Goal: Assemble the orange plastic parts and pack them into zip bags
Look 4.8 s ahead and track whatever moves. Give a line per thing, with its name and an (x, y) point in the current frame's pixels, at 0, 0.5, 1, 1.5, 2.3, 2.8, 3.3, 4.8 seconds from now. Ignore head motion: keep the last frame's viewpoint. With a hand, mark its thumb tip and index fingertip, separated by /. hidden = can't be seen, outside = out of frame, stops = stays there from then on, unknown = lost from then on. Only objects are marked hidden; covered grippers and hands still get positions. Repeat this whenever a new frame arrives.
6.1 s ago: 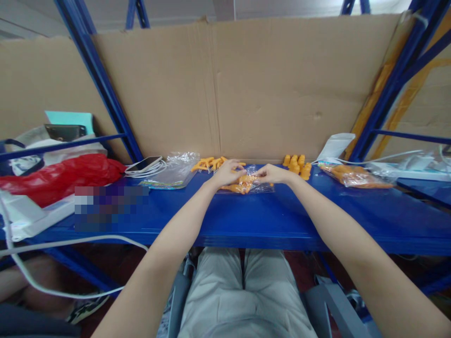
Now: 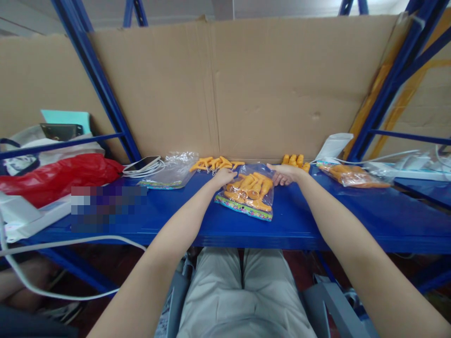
right hand: (262, 167)/(269, 175) (261, 169)/(263, 172) (259, 170)/(261, 173) (262, 176)/(260, 174) (262, 178)/(263, 175) (262, 179)/(265, 176) (265, 178)/(263, 176) (256, 174)/(250, 171)

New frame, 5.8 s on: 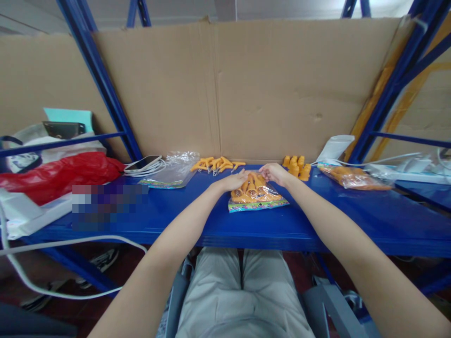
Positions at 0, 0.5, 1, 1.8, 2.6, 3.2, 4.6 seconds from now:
right hand: (262, 173)/(258, 171) (262, 175)/(264, 175) (266, 176)/(264, 179) (266, 176)/(264, 176) (265, 170)/(261, 172) (258, 169)/(260, 175) (252, 175)/(259, 184)

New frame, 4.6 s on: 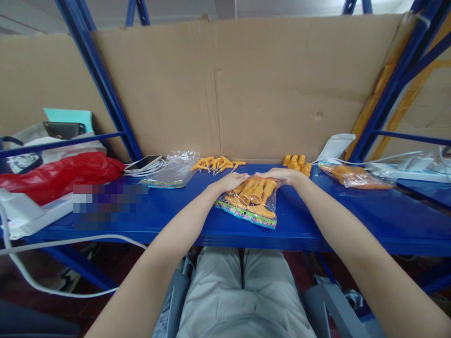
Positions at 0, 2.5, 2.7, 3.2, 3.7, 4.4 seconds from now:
clear zip bag of orange corkscrews: (251, 198) (351, 167) (352, 168) (357, 170) stops
left hand: (249, 176)/(250, 178) (235, 164)/(238, 160) (231, 171)/(234, 163) (236, 179)/(233, 174) (229, 176)/(224, 171) (230, 175)/(232, 179)
right hand: (252, 174)/(259, 184) (351, 166)/(364, 163) unknown

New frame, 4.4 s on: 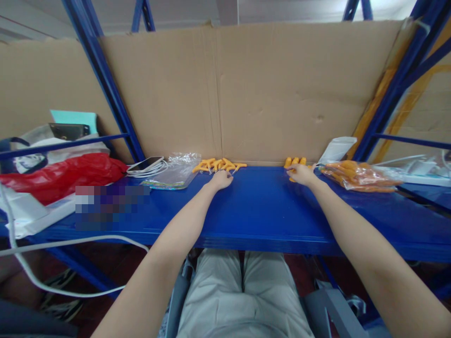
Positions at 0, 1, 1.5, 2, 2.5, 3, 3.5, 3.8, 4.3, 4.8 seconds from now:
orange T-handle corkscrew: (224, 170) (230, 174) (232, 175) (233, 178) (236, 180) (237, 178) stops
orange bell-shaped plastic sleeve: (292, 175) (278, 178) (273, 178) (269, 175) (264, 177) (266, 176) (259, 175) (257, 175) stops
left hand: (231, 177)/(233, 181) (236, 183)/(240, 178) (242, 183)/(241, 180) (240, 181)/(237, 180) (238, 181)/(234, 181) (238, 180)/(235, 177) (241, 179)/(237, 177) (241, 179)/(238, 176) stops
right hand: (287, 171)/(285, 171) (271, 179)/(268, 173) (268, 185)/(266, 187) (263, 180)/(265, 180) (262, 182)/(261, 180) (268, 179)/(265, 171) (261, 179)/(258, 172) (259, 179)/(256, 168) (259, 177)/(255, 165) (256, 174)/(259, 177)

